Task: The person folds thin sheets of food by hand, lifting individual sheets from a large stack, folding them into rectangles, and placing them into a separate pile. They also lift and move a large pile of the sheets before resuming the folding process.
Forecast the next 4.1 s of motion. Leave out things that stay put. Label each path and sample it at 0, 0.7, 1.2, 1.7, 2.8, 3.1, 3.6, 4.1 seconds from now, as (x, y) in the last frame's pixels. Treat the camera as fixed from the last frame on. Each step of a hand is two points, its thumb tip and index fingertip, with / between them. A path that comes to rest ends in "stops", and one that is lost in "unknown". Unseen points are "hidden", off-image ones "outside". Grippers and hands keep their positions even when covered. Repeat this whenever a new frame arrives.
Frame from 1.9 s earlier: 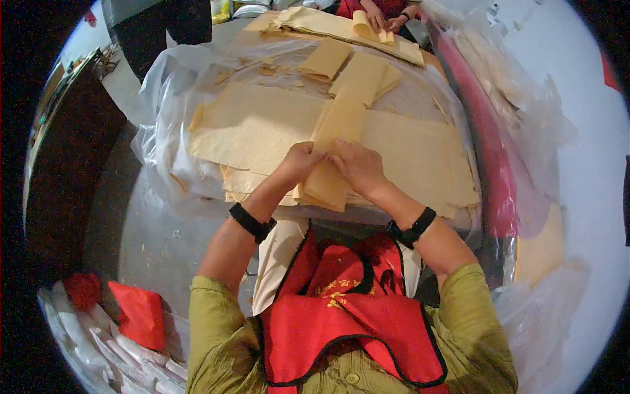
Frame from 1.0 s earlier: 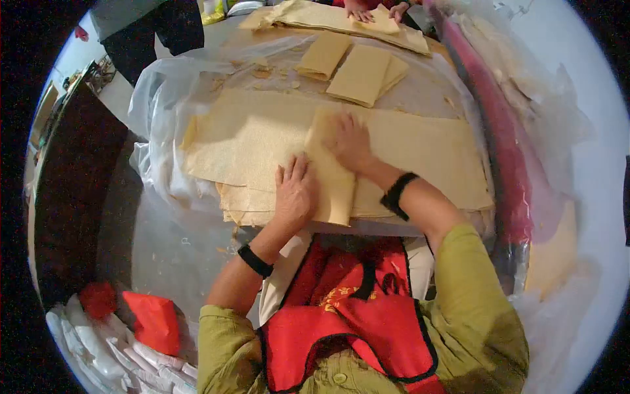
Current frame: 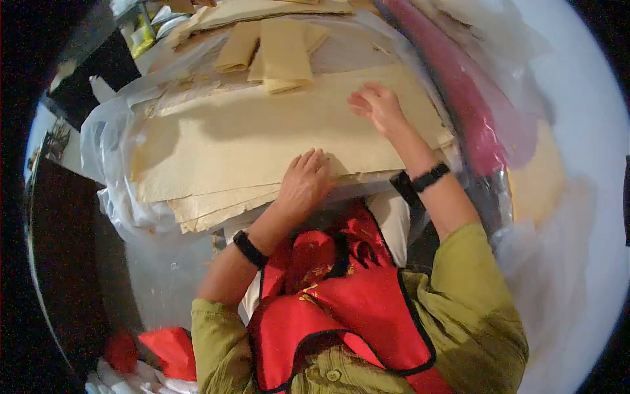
thin yellow food sheet: (285, 133) (290, 139) (249, 140) (254, 165) (298, 160) (280, 163) (263, 161) (265, 163)
left hand: (327, 179)/(325, 163) (335, 160)/(339, 153) (241, 210)/(244, 202) (245, 222)/(261, 228) (300, 224)/(289, 199) (281, 184)/(281, 184) (255, 168)/(259, 162) (240, 177)/(238, 171)
right hand: (361, 89)/(363, 85) (385, 177)/(375, 176) (303, 161)/(308, 160) (292, 165)/(294, 155) (339, 134)/(326, 138) (307, 153)/(302, 137) (259, 172)/(258, 146) (257, 168)/(242, 151)

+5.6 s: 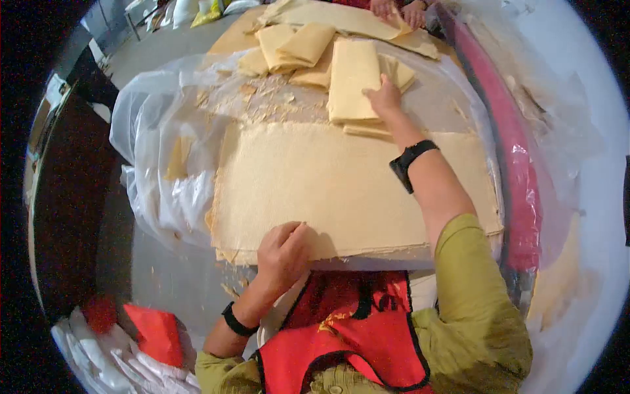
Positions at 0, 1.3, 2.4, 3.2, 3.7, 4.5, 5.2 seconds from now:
thin yellow food sheet: (354, 82) (358, 66) stops
thin yellow food sheet: (340, 189) (340, 189) (340, 189) (364, 176) (355, 166) (324, 148) (332, 149)
left hand: (306, 246)/(304, 229) (305, 244)/(313, 232) (427, 252)/(425, 245) (445, 259)/(444, 248) (443, 220)/(441, 219) (310, 210)/(313, 211) (326, 207)/(328, 211)
right hand: (364, 91)/(381, 77) (369, 122)/(368, 117) (486, 269)/(474, 263) (464, 269)/(456, 255) (440, 236)/(450, 223) (368, 190)/(385, 179) (371, 235)/(380, 221)

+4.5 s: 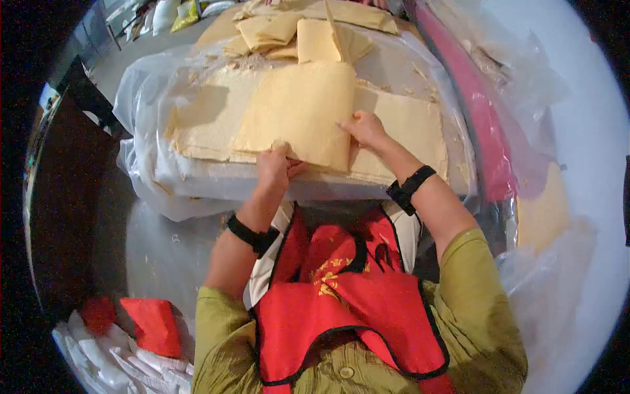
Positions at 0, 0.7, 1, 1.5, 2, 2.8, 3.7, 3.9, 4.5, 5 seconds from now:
thin yellow food sheet: (300, 113) (306, 111) (309, 109) (312, 111) (315, 124) (298, 113) (249, 88) (271, 86) (411, 60) (356, 61)
left hand: (287, 142)/(290, 145) (300, 137)/(303, 141) (300, 134)/(303, 138) (307, 124)/(310, 129) (247, 138)/(241, 130) (217, 117)/(216, 124) (287, 115)/(283, 103) (262, 106)/(263, 97) (274, 115)/(264, 106) (296, 124)/(294, 114)
right hand: (336, 125)/(352, 121) (341, 158)/(348, 146) (348, 149)/(349, 147) (361, 152)/(357, 134) (408, 161)/(391, 173) (280, 140)/(281, 133) (259, 93)/(277, 67) (290, 83)/(294, 76) (464, 8)/outside (383, 33)/(382, 25)

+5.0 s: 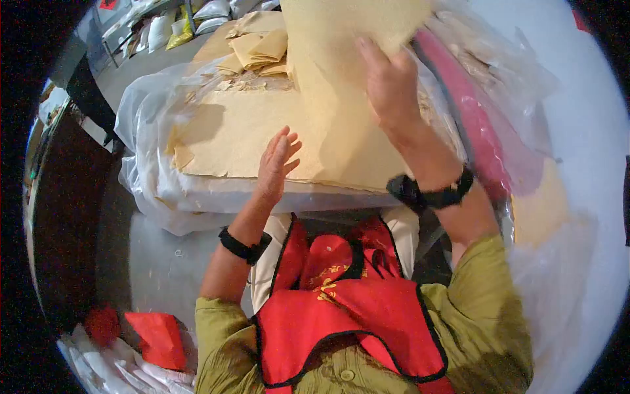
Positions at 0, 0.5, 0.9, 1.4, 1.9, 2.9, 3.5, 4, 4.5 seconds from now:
thin yellow food sheet: (345, 74) (367, 138) (365, 136) (403, 105) (335, 96) (339, 91) (316, 147) (319, 149) (325, 134)
left hand: (289, 139)/(287, 129) (321, 133)/(316, 143) (314, 135)/(312, 141) (312, 126)/(315, 139) (314, 141)/(328, 155) (302, 134)/(305, 114) (301, 172)/(304, 164) (274, 153)/(277, 152) (283, 126)/(284, 129)
right hand: (361, 47)/(362, 39) (395, 160)/(386, 163) (361, 179)/(374, 151) (433, 122)/(429, 126) (370, 133)/(365, 134) (357, 192)/(357, 170) (363, 159)/(350, 145) (374, 152)/(366, 146) (367, 128)/(366, 121)

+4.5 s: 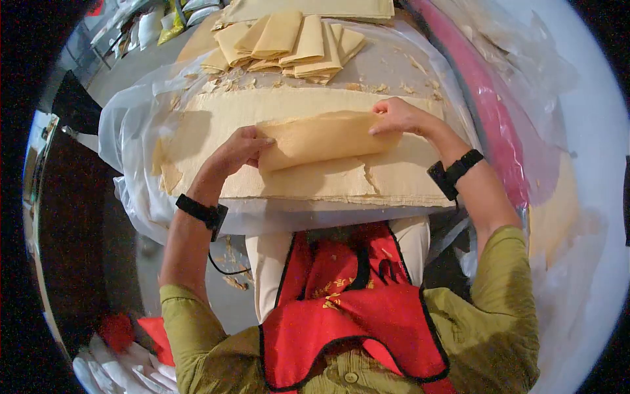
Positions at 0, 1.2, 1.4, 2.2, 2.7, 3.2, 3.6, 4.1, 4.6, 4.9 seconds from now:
thin yellow food sheet: (325, 139) (324, 141) (325, 142) (333, 122) (316, 40) stops
stack of long yellow food sheets: (307, 144) (307, 144) (307, 144) (307, 144) (307, 144) (321, 142) (322, 127) (317, 132) (314, 110) (321, 145)
left hand: (273, 139)/(275, 140) (328, 158)/(326, 128) (327, 166)/(322, 138) (313, 169)/(315, 165) (276, 198)/(270, 177) (272, 188)/(273, 183) (260, 163)/(263, 159) (218, 169)/(244, 157) (237, 156)/(225, 145) (246, 184)/(238, 176)
right hand: (373, 134)/(372, 124) (340, 143)/(343, 113) (341, 144)/(349, 113) (366, 132)/(362, 123) (333, 45)/(339, 46) (390, 208)/(395, 173) (414, 172)/(409, 161) (443, 164)/(432, 156) (472, 164)/(465, 146) (422, 198)/(416, 185)

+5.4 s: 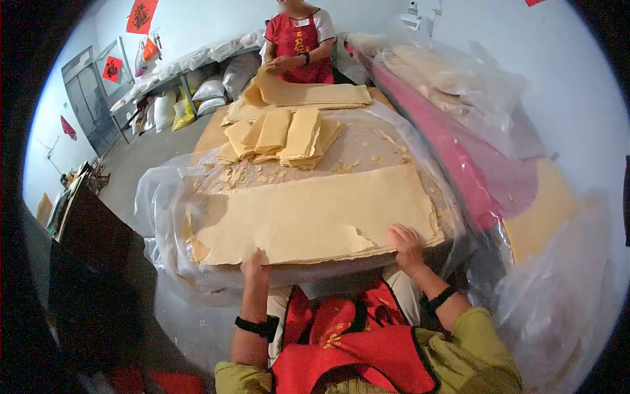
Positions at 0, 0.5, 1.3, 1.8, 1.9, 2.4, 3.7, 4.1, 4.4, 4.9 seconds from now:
stack of long yellow food sheets: (317, 217) (318, 219) (299, 73) (300, 98) stops
left hand: (258, 250)/(254, 246) (259, 250)/(258, 248) (242, 77)/(236, 73) (221, 199)/(212, 194) (220, 224)/(209, 215) (230, 247)/(218, 236) (231, 241)/(226, 236) (228, 240)/(222, 237) (223, 239)/(221, 233) (229, 242)/(225, 241)
right hand: (398, 244)/(392, 230) (399, 244)/(392, 230) (391, 73)/(384, 59) (399, 189)/(401, 177) (408, 206)/(409, 193) (415, 214)/(419, 204) (414, 215)/(421, 209) (415, 216)/(419, 211) (423, 212)/(427, 200) (595, 195)/(602, 195)

